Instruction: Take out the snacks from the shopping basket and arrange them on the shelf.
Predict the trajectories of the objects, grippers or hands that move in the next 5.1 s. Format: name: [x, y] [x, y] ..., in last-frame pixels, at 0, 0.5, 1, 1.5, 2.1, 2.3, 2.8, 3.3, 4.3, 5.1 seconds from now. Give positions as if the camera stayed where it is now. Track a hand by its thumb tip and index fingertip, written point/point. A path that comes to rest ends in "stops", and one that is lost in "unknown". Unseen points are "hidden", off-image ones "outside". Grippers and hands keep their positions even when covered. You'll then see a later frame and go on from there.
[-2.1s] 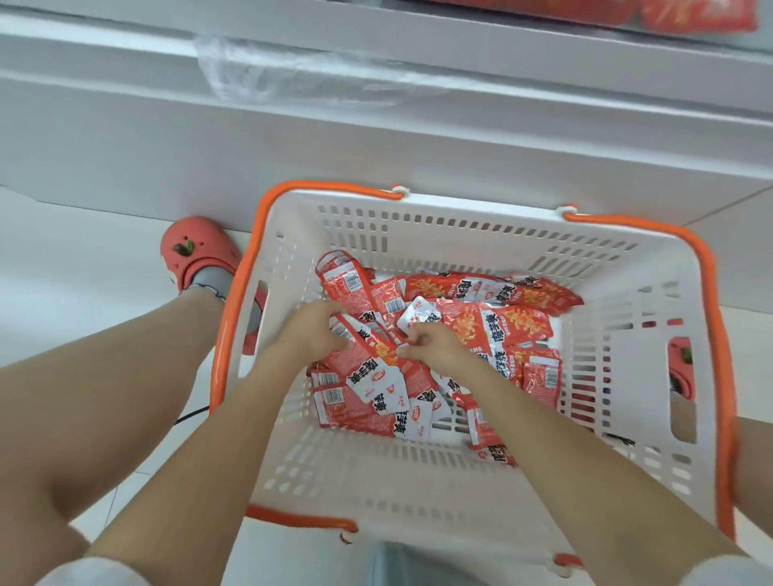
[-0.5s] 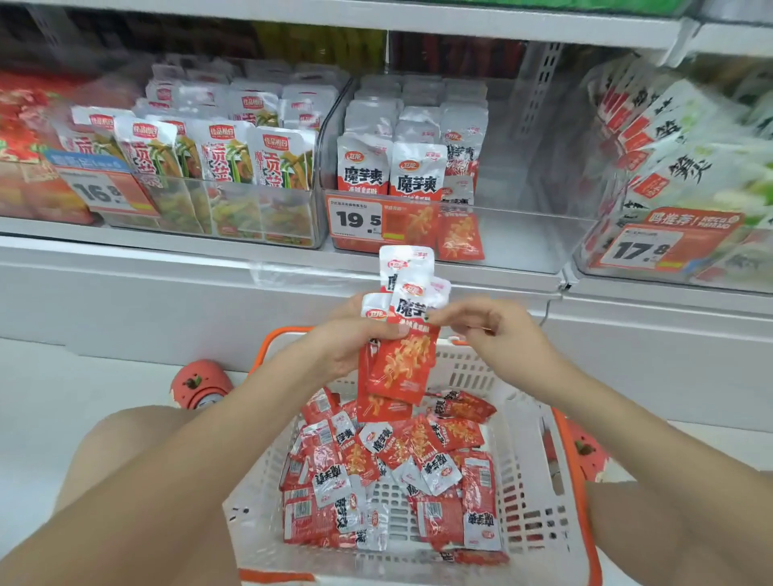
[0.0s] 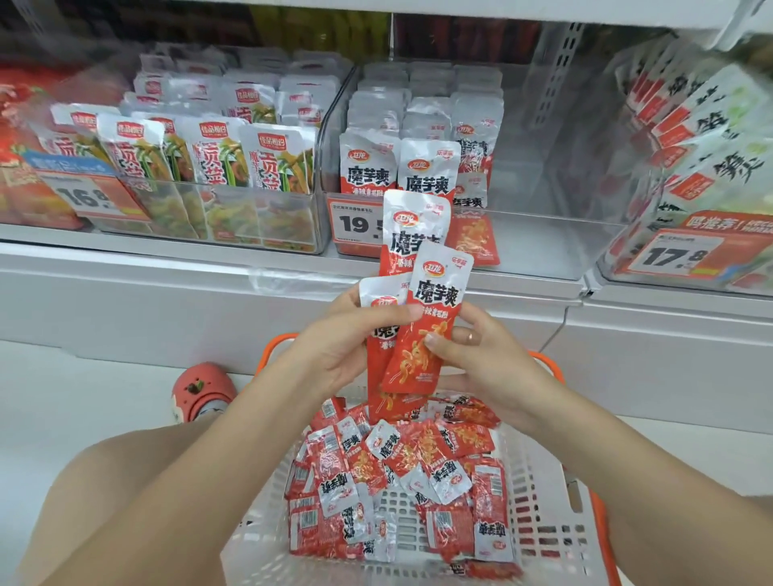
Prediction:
stack of red and white snack packets: [413, 312] [392, 316] [409, 330] [443, 348] [446, 339] [444, 336] [446, 341] [442, 338] [465, 322] [449, 314]
left hand: [426, 321]/[422, 289] [410, 320]/[410, 295] [425, 372]/[434, 341] [464, 432]/[466, 389] [460, 390]/[458, 367] [451, 381]/[448, 362] [468, 397]/[466, 379] [471, 391]/[466, 371] [470, 420]/[476, 379] [464, 379]/[457, 366]
right hand: [417, 334]/[415, 304] [436, 325]/[391, 355] [422, 311]/[412, 303] [433, 312]/[424, 297] [412, 338]/[406, 326] [410, 337]/[402, 326] [412, 342]/[410, 323] [410, 339]/[414, 317] [437, 317]/[428, 298] [431, 317]/[436, 292]

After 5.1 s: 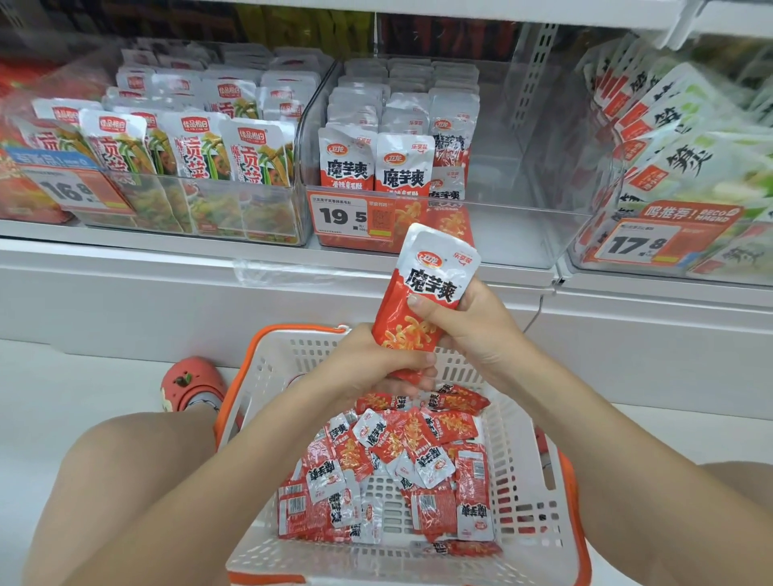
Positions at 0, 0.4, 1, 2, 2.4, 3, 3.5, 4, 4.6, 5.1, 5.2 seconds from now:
stack of red and white snack packets: [423, 300] [522, 118] [461, 197] [457, 143] [451, 146] [452, 149] [449, 149] [451, 183] stops
stack of red and white snack packets: hidden hidden hidden hidden hidden hidden hidden hidden [340, 492] [327, 499] [323, 491]
left hand: [438, 361]/[432, 349] [381, 267]/[385, 239] [371, 258]/[383, 233] [369, 263]/[384, 234] [368, 262]/[382, 231] [366, 261]/[380, 233] [360, 265]/[375, 236] [358, 415]/[370, 399] [323, 485]/[335, 438] [296, 466]/[322, 440] [301, 458]/[323, 435]
right hand: [405, 302]/[411, 279] [502, 116]/[508, 99] [443, 201]/[444, 194] [431, 166]/[459, 135] [420, 157]/[437, 163] [436, 202]/[472, 148] [436, 189]/[487, 135] [443, 357]/[432, 342] [358, 499]/[369, 467] [342, 493]/[352, 484] [341, 480]/[346, 478]

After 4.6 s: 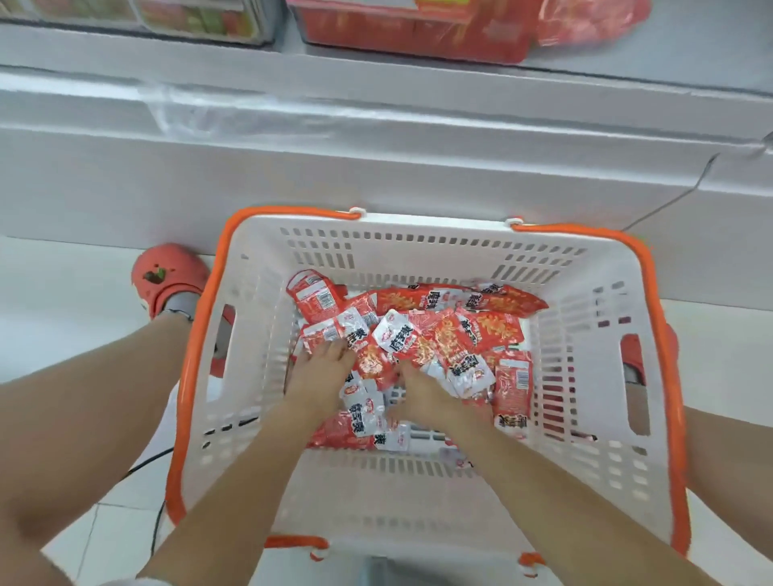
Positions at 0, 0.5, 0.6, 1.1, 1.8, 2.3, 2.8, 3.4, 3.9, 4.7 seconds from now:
stack of red and white snack packets: [360, 405] [346, 411] [341, 405] [426, 318] [475, 294] [481, 205] [468, 166] [490, 137] outside outside
left hand: [340, 399]/[351, 346] [307, 378]/[336, 349] [312, 370]/[337, 343] [354, 280]/[359, 276] [649, 361]/[610, 315] [555, 308]/[498, 175] [501, 311]/[479, 229] [547, 272]/[508, 158] [388, 87]/outside [350, 91]/[425, 8]
right hand: [381, 415]/[393, 377] [362, 405]/[373, 393] [361, 393]/[366, 389] [462, 277]/[452, 254] [519, 163]/[551, 113] [471, 230]/[469, 176] [458, 208]/[450, 133] [500, 156]/[486, 89] outside outside

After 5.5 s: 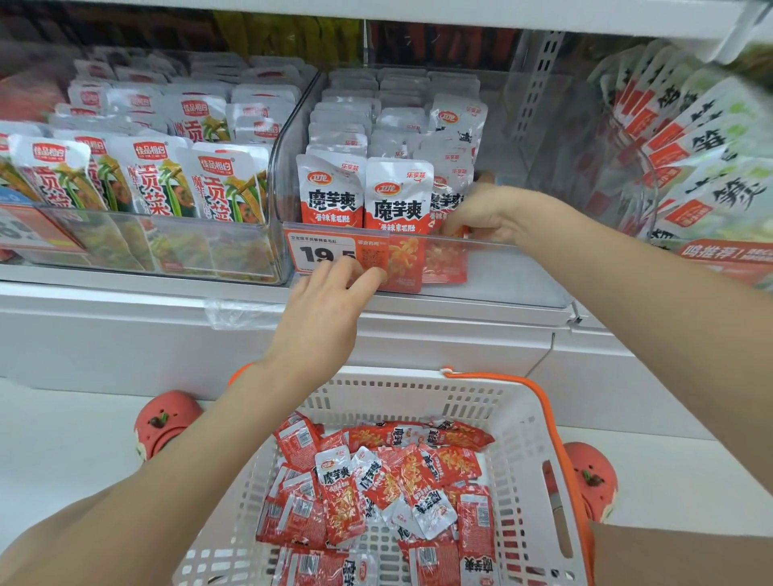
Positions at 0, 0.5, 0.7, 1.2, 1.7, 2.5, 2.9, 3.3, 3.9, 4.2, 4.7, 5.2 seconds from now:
stack of red and white snack packets: hidden hidden hidden hidden [332, 517] [327, 484] [326, 494] [357, 449] [413, 395] [413, 362] [410, 352] [412, 361]
left hand: [326, 314]/[367, 278] [323, 310]/[364, 277] [325, 308]/[363, 274] [324, 309]/[362, 276] [356, 393]/[372, 371] [296, 513]/[296, 472] [297, 512]/[302, 479] [318, 433]/[320, 419] [394, 394]/[411, 395] [414, 365]/[419, 317] [413, 390]/[368, 281] [410, 394]/[399, 320]
right hand: [433, 245]/[436, 218] [421, 232]/[471, 183] [416, 217]/[457, 185] [424, 194]/[467, 144] [487, 239]/[491, 220] [325, 502]/[349, 458] [336, 507]/[346, 488] [361, 457]/[355, 456] [408, 371]/[402, 338] [435, 319]/[420, 319] [368, 357]/[370, 327] [374, 347]/[381, 319]

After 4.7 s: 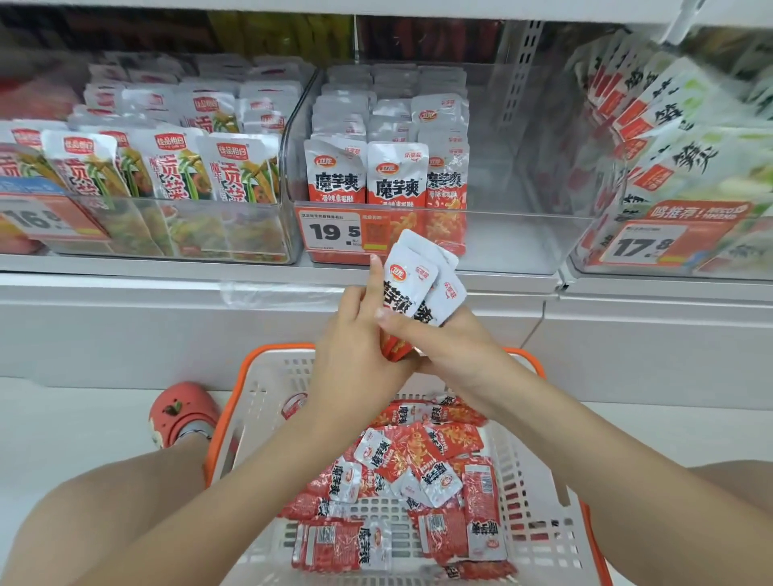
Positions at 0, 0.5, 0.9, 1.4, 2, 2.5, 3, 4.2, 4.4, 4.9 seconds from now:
stack of red and white snack packets: [417, 294] [419, 302] [432, 295] [422, 291] [432, 316] [422, 308] [429, 279] [449, 208] stops
left hand: [418, 346]/[375, 248] [416, 349]/[403, 284] [443, 372]/[399, 276] [432, 374]/[411, 337] [442, 384]/[439, 349] [438, 381]/[450, 353] [438, 343]/[433, 312] [367, 290]/[373, 266] [368, 293]/[374, 270] [365, 408]/[375, 400]
right hand: [378, 312]/[379, 287] [383, 303]/[387, 282] [415, 282]/[427, 263] [401, 308]/[404, 277] [416, 325]/[407, 295] [407, 321]/[401, 293] [414, 290]/[411, 267] [437, 225]/[469, 189] [448, 194]/[487, 170] [422, 387]/[421, 374]

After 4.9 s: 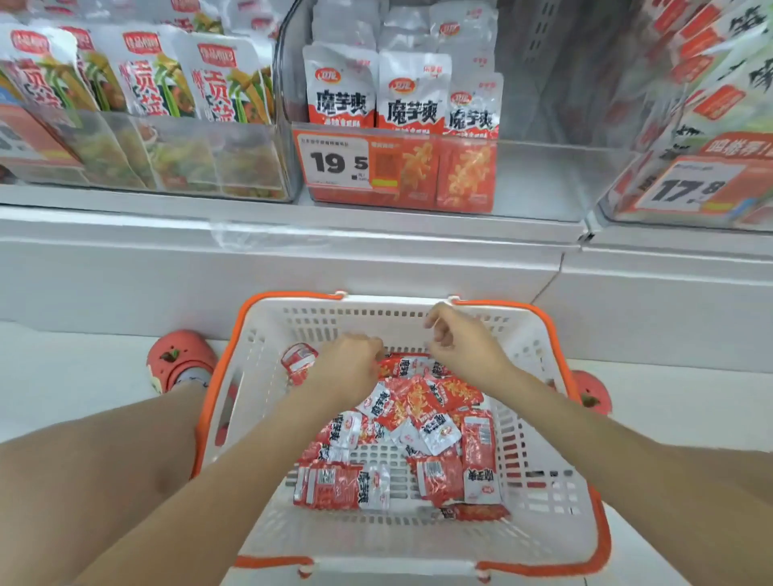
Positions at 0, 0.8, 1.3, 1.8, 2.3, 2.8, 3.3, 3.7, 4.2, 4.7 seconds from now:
stack of red and white snack packets: [417, 405] [417, 405] [424, 415] [433, 354] [451, 293] [429, 246] [409, 281] [428, 319] [434, 285] [455, 235]
left hand: [367, 361]/[378, 354] [363, 414]/[384, 377] [376, 420]/[371, 392] [384, 336]/[380, 342] [426, 193]/[452, 230] [424, 249]/[427, 267] [395, 254]/[408, 293] [458, 375]/[470, 362] [447, 337]/[478, 313] [456, 318]/[463, 297]
right hand: [427, 342]/[426, 329] [420, 439]/[436, 378] [458, 425]/[430, 399] [438, 360]/[436, 354] [453, 271]/[444, 269] [459, 226]/[458, 212] [439, 262]/[416, 241] [408, 307]/[423, 221] [434, 266]/[433, 207] [440, 225]/[438, 184]

